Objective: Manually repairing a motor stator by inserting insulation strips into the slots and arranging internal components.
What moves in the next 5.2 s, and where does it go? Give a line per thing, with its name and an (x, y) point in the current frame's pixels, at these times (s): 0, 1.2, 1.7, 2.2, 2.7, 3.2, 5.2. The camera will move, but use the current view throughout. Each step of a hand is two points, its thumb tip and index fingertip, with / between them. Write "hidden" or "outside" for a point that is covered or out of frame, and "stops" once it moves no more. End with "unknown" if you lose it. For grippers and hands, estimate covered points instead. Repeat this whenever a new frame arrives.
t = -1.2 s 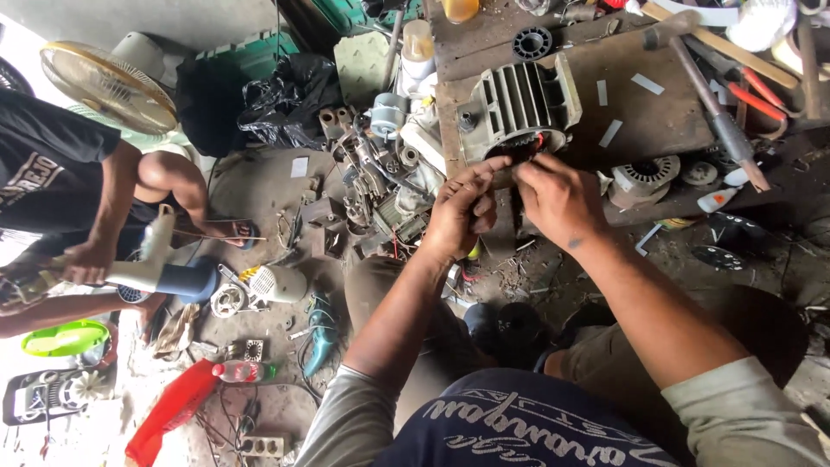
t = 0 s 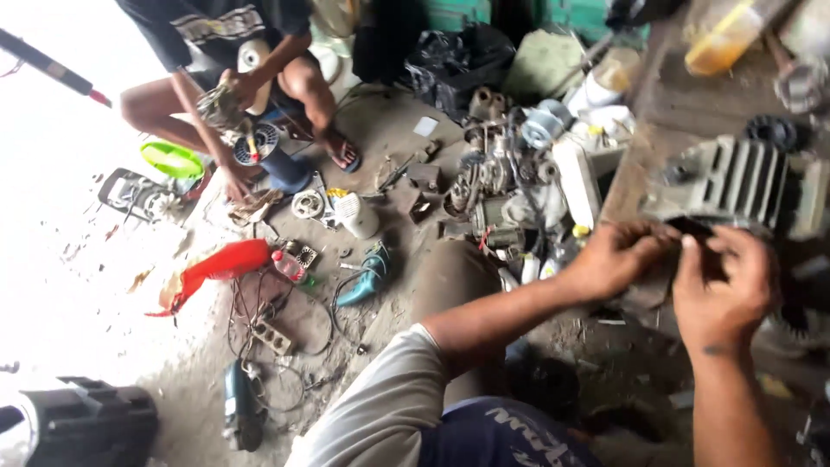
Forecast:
left hand: (664, 240)/(677, 239) (666, 261)/(671, 240) (653, 279)/(662, 253) (657, 273)/(691, 235) (702, 252)/(718, 240) (699, 262)/(746, 220) (675, 463)/(732, 381)
right hand: (694, 238)/(715, 236) (683, 246)/(689, 240) (694, 240)/(684, 237) (746, 268)/(752, 258) (727, 241)/(749, 242) (798, 307)/(820, 289) outside

